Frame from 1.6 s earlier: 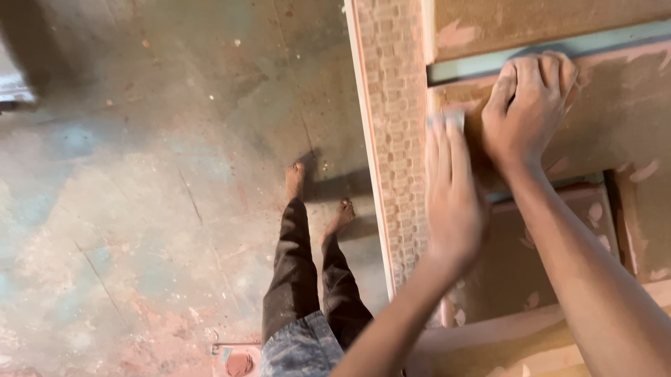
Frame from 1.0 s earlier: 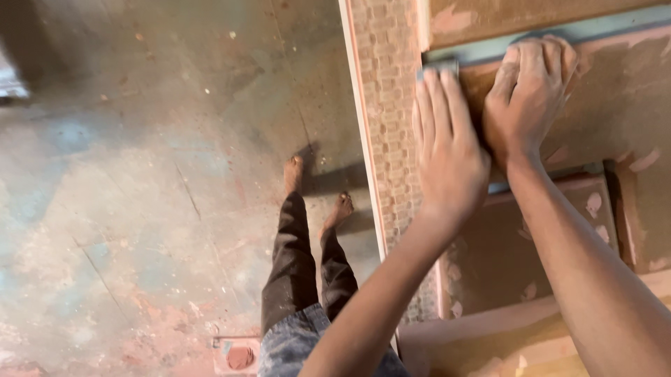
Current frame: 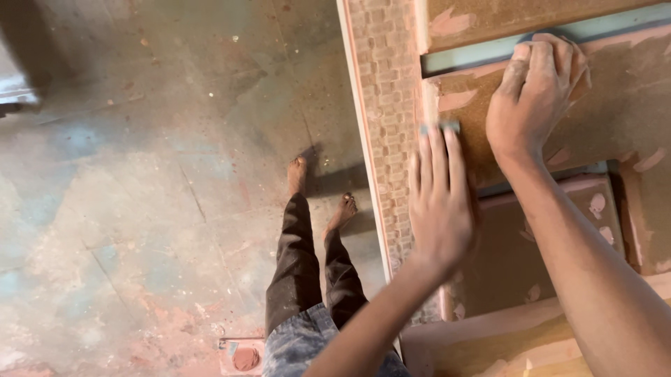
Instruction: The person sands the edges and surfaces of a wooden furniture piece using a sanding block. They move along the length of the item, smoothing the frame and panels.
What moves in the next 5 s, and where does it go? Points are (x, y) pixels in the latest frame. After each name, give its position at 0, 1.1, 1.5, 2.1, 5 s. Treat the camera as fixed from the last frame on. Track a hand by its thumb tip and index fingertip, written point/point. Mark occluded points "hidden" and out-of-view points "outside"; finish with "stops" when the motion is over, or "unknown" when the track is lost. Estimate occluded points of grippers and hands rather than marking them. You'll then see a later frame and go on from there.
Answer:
folded gray-blue sandpaper: (439, 130) (450, 120) (435, 75) (441, 147) hidden
left hand: (461, 162)/(446, 114) (483, 178)/(449, 138) (475, 133)/(438, 91) (472, 170)/(445, 125) (437, 196)/(425, 188)
right hand: (521, 60)/(514, 62) (523, 63)/(524, 50) (513, 57)/(521, 53) (521, 52)/(527, 27) unknown

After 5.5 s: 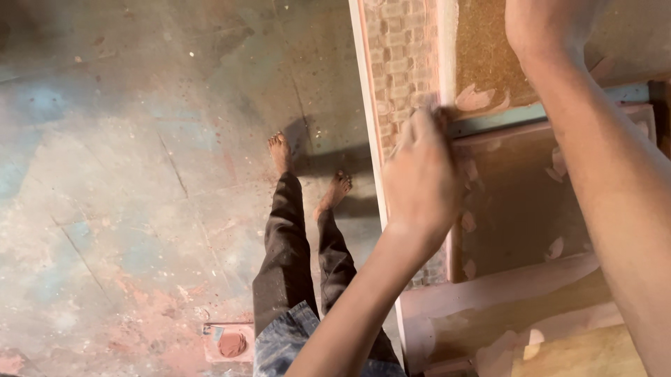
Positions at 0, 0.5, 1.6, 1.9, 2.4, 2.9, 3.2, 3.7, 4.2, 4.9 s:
folded gray-blue sandpaper: (438, 112) hidden (459, 152) (470, 160) (466, 238) hidden hidden hidden hidden hidden
left hand: (437, 143)/(425, 142) (448, 80)/(433, 43) (455, 200)/(452, 159) (465, 210)/(470, 164) (475, 270)/(478, 227) (465, 250)/(467, 213) (458, 264)/(459, 226) (464, 283)/(462, 251) (469, 315)/(462, 276) (473, 289)/(490, 261)

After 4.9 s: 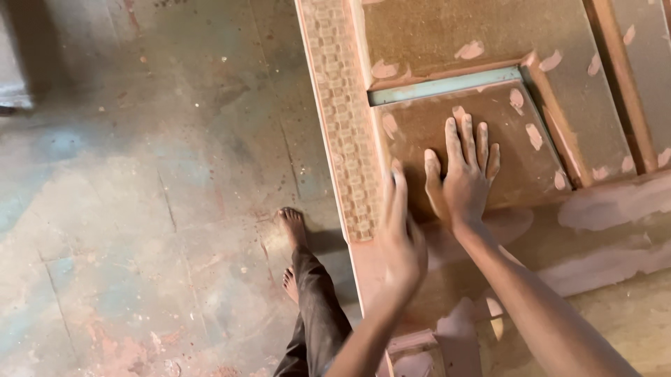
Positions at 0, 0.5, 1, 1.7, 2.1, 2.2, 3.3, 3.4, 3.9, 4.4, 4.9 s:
left hand: (393, 201)/(393, 158) (393, 278)/(395, 234) (383, 200)/(384, 167) (390, 239)/(386, 204) (376, 132)/(367, 97) (377, 138)/(369, 98) (384, 148)/(367, 116) (383, 127)/(367, 99) (380, 131)/(370, 93) (382, 166)/(373, 123) (386, 194)/(378, 152)

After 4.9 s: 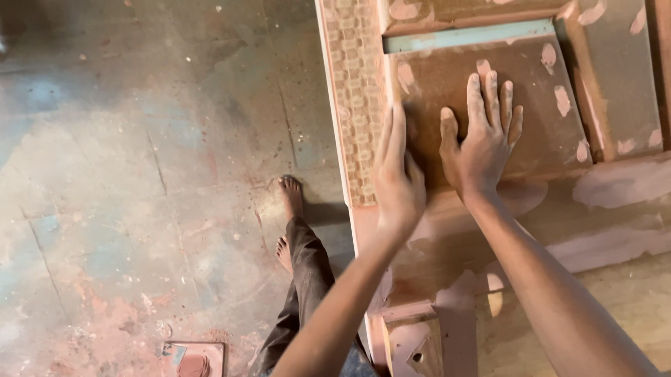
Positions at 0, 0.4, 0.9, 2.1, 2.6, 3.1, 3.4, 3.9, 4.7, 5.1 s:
folded gray-blue sandpaper: hidden (398, 212) (407, 182) (391, 201) (407, 131) (411, 156) (401, 73) (402, 47) (406, 123) (408, 159)
left hand: (400, 158)/(396, 110) (399, 252)/(396, 213) (407, 231)/(406, 191) (390, 238)/(388, 204) (444, 166)/(405, 133) (447, 191)/(415, 155) (440, 113)/(403, 78) (430, 85)/(402, 48) (436, 140)/(412, 97) (442, 196)/(415, 154)
right hand: (446, 112)/(475, 76) (448, 114)/(476, 78) (448, 114)/(478, 79) (448, 115)/(477, 80) (452, 116)/(478, 81) (461, 111)/(479, 82) stops

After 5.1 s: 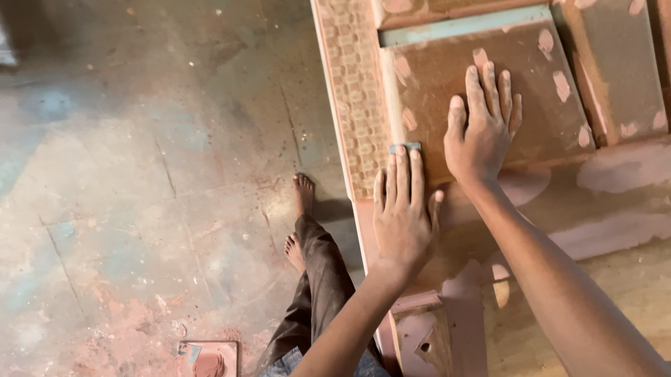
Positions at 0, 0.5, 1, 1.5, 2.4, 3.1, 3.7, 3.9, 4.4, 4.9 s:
folded gray-blue sandpaper: (405, 151) (380, 176) (384, 183) (376, 191) (380, 180) (345, 189) (310, 199) (327, 133) (374, 132) (321, 278)
left hand: (440, 186)/(411, 145) (423, 217)/(391, 163) (434, 229)/(392, 181) (410, 220)/(383, 177) (423, 217)/(385, 174) (374, 73)/(335, 29) (295, 186)/(320, 172) (298, 112)/(329, 110) (367, 116)/(368, 129) (339, 199)/(378, 205)
right hand: (459, 100)/(473, 70) (452, 102)/(472, 70) (446, 102)/(472, 67) (449, 106)/(474, 72) (445, 104)/(470, 69) (446, 109)/(470, 72) (454, 96)/(481, 59) (464, 88)/(470, 80) (402, 122)/(407, 110) (341, 276)/(350, 273)

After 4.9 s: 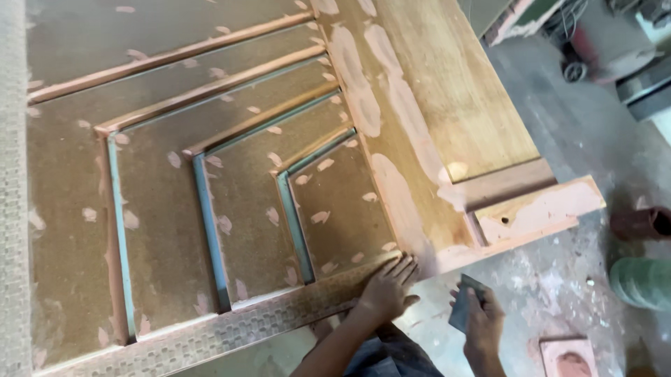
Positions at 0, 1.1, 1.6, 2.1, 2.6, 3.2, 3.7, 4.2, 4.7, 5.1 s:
folded gray-blue sandpaper: (468, 304) (403, 262) (396, 265) (384, 269) (377, 274) (392, 265) (376, 271) (370, 274) (370, 273) (361, 278)
left hand: (414, 298)/(413, 269) (342, 312)/(343, 281) (341, 315)/(344, 282) (340, 314)/(345, 280) (341, 316)/(345, 283) (339, 318)/(344, 285) (339, 318)/(344, 284) (338, 319)/(345, 281) (336, 321)/(343, 284) (329, 323)/(337, 284)
right hand: (464, 290)/(461, 282) (398, 276)/(400, 258) (396, 275)/(396, 255) (383, 279)/(381, 258) (380, 281)/(375, 262) (387, 274)/(386, 259) (372, 284)/(371, 265) (365, 281)/(365, 264) (365, 283)/(365, 264) (355, 287)/(354, 268)

